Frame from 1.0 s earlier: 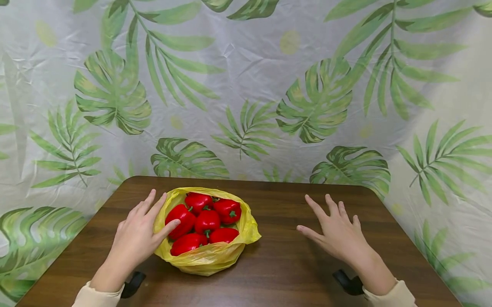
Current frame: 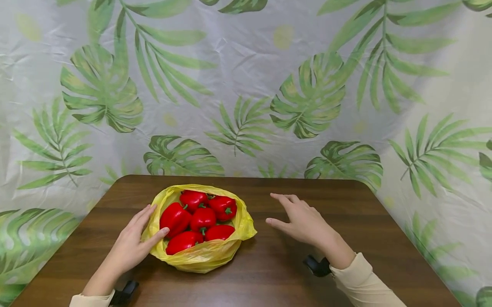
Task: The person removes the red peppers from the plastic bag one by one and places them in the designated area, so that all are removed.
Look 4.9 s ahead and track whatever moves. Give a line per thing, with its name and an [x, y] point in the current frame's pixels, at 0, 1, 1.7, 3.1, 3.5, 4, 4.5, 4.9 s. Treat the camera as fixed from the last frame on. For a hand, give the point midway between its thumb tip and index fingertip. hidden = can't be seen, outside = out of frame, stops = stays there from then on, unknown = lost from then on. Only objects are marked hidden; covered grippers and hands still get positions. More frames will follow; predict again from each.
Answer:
right hand: [273, 206] [244, 203] [223, 211] [219, 232] [216, 234] [213, 237] [216, 237] [217, 235]

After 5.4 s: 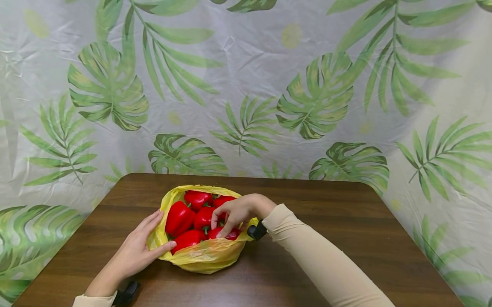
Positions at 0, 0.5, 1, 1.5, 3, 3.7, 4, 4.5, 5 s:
red bell pepper: [224, 234] [225, 231] [228, 227] [230, 224] [234, 217] [247, 206] [257, 204] [271, 203] [287, 205]
right hand: [222, 232] [223, 228] [228, 223] [230, 219] [237, 206] [251, 193] [260, 191] [277, 190] [294, 194]

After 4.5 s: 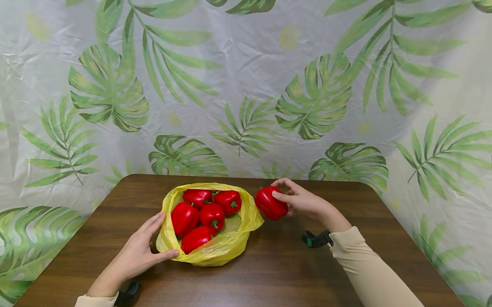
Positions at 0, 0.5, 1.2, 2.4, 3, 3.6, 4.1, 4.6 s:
red bell pepper: [271, 203] [287, 205] [296, 210] [292, 211] [290, 211] stops
right hand: [276, 190] [294, 194] [306, 198] [303, 200] [302, 200] [306, 185] [299, 176] [291, 173]

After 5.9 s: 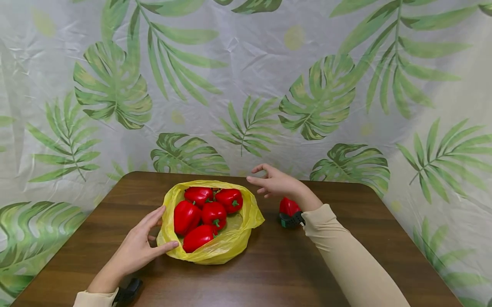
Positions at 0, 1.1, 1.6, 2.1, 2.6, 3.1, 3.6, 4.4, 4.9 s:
right hand: [254, 175] [230, 184] [223, 192] [219, 199] [216, 205] [215, 207] stops

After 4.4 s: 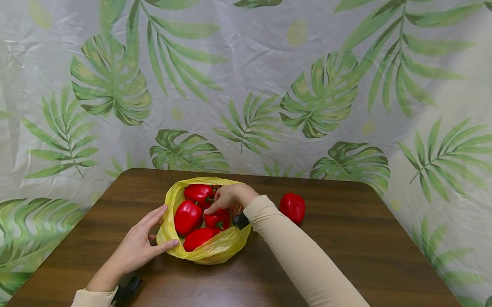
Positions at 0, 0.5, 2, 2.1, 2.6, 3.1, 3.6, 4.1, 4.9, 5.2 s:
red bell pepper: [218, 217] [218, 218] [229, 215] [230, 214] [237, 211] [248, 209] [263, 207] [276, 202] [307, 196] [314, 198]
right hand: [216, 209] [217, 208] [228, 201] [230, 200] [238, 198] [250, 195] [264, 195] [278, 190] [311, 184] [318, 186]

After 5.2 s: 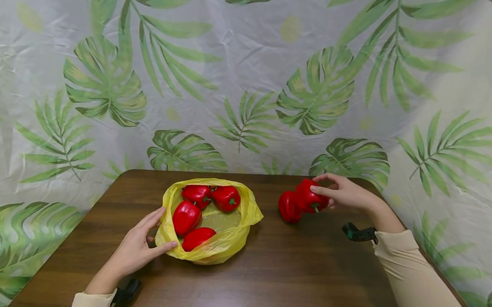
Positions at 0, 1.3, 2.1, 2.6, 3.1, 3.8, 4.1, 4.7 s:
red bell pepper: [312, 196] [324, 206] [320, 210] [319, 209] stops
right hand: [316, 184] [328, 195] [323, 198] [320, 198] [319, 199] [319, 198] [320, 197] [313, 187]

